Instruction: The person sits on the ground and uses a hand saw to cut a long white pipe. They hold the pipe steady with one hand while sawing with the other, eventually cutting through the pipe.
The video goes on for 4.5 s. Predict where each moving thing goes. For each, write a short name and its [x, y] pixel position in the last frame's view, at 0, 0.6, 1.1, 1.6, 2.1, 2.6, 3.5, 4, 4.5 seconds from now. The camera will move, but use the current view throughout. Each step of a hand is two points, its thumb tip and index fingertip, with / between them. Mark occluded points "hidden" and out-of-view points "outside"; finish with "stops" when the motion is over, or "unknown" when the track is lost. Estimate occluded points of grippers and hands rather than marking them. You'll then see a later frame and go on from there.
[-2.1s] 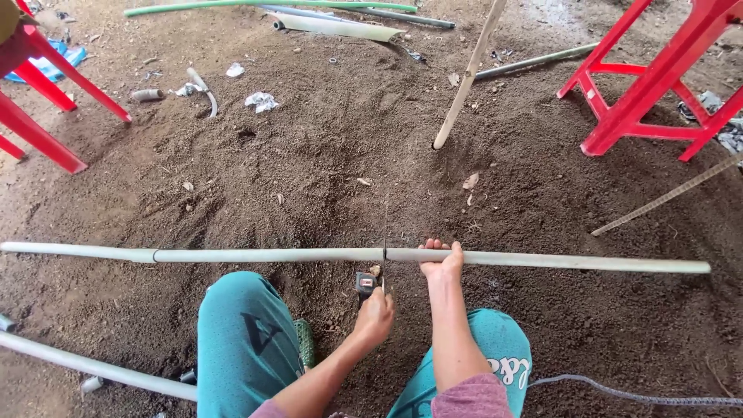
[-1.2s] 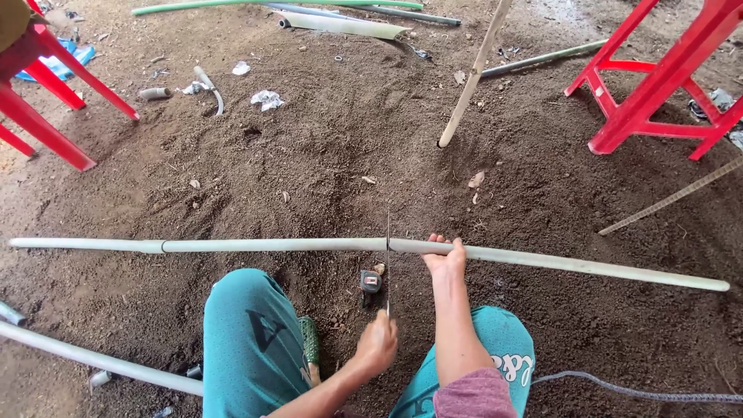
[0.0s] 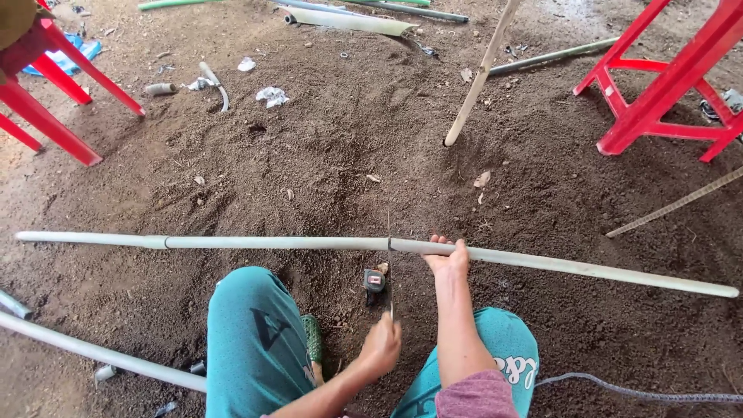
long white pipe: [369, 244] [368, 243] [367, 246] [365, 245] [366, 245] [371, 245] [376, 231] [371, 225] [370, 232]
thin hand saw: [390, 267] [387, 247] [388, 243] [386, 237] [387, 254] [392, 261] [394, 247] [388, 249] [389, 239]
left hand: [396, 319]/[395, 328] [388, 303]/[392, 312] [388, 298]/[389, 309] [389, 296]/[390, 305] [392, 308]/[395, 320] [398, 314]/[393, 319] [395, 296]/[396, 307] [385, 303]/[389, 313] [389, 296]/[393, 308]
right hand: [465, 243]/[452, 241] [463, 242]/[452, 243] [463, 245]/[452, 243] [461, 245]/[450, 243] [462, 243]/[449, 241] [464, 243]/[455, 245] [475, 227]/[466, 226] stops

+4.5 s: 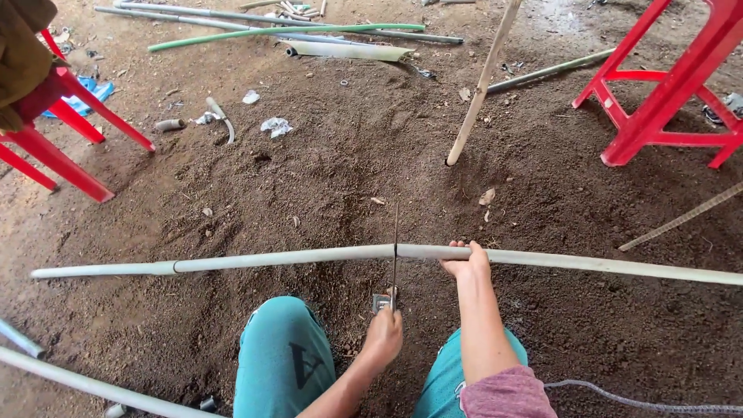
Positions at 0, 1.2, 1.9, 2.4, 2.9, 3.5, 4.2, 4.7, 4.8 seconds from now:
thin hand saw: [395, 258] [402, 252] [399, 257] [398, 246] [401, 269] [398, 267] [400, 280] [395, 271] [391, 248]
left hand: [398, 315]/[402, 328] [405, 305]/[405, 304] [401, 318]/[408, 328] [404, 304]/[398, 300] [412, 321]/[414, 333] [403, 322]/[405, 328] [410, 337]/[412, 348] [400, 321]/[406, 332] [397, 307]/[402, 315]

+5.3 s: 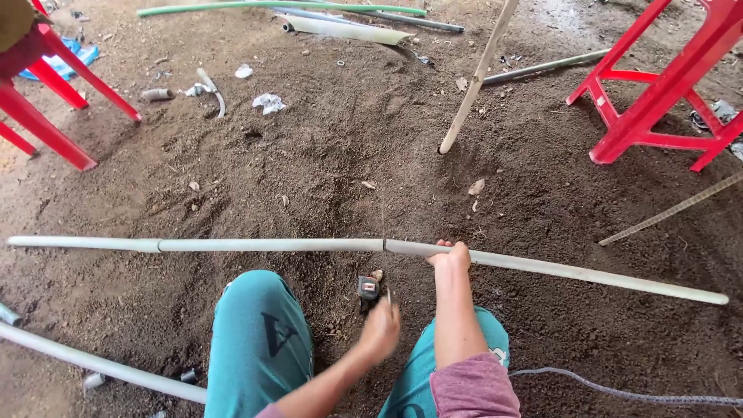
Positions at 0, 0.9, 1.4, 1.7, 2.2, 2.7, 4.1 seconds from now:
thin hand saw: [384, 252] [391, 268] [387, 254] [390, 263] [386, 247] [384, 236] [391, 264]
left hand: [393, 305]/[395, 317] [396, 323]/[397, 333] [390, 306]/[393, 317] [396, 316]/[398, 326] [388, 301]/[393, 312] [388, 296]/[394, 307] [397, 319]/[397, 330]

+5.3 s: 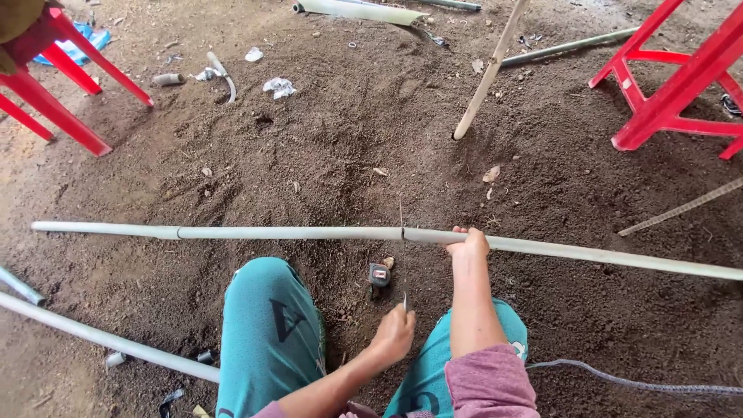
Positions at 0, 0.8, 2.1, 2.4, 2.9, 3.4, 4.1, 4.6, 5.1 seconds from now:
long white pipe: [382, 233] [378, 234] [380, 232] [379, 231] [382, 234] [386, 223] [385, 252] [378, 263] [368, 262]
thin hand saw: [403, 253] [400, 252] [400, 258] [401, 256] [406, 273] [405, 261] [405, 268] [399, 279] [392, 270]
left hand: [408, 309]/[411, 321] [406, 309]/[410, 321] [403, 312]/[405, 323] [405, 312]/[407, 326] [409, 329]/[409, 343] [412, 318]/[415, 333] [405, 320]/[409, 337] [403, 330]/[406, 347] [390, 312]/[398, 326]
right hand: [474, 233]/[471, 232] [472, 233]/[470, 234] [475, 230]/[470, 229] [472, 234]/[468, 231] [477, 230]/[471, 229] [489, 224]/[481, 224] [487, 252]/[485, 254] [480, 258]/[477, 263] [470, 256]/[466, 261]

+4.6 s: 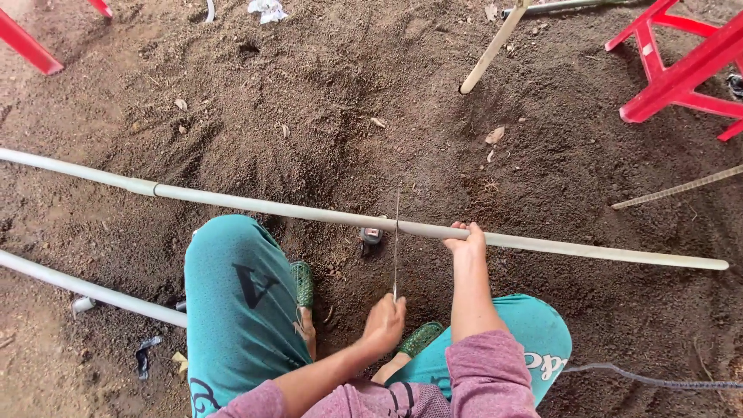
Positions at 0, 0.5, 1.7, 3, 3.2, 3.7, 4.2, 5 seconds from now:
thin hand saw: [396, 244] [388, 233] [389, 228] [391, 225] [393, 237] [392, 241] [386, 220] [391, 216]
left hand: [398, 295]/[399, 310] [384, 276]/[391, 288] [385, 271]/[389, 284] [388, 272]/[392, 288] [396, 282]/[397, 298] [391, 282]/[392, 299] [382, 266]/[386, 281] [386, 263]/[388, 278]

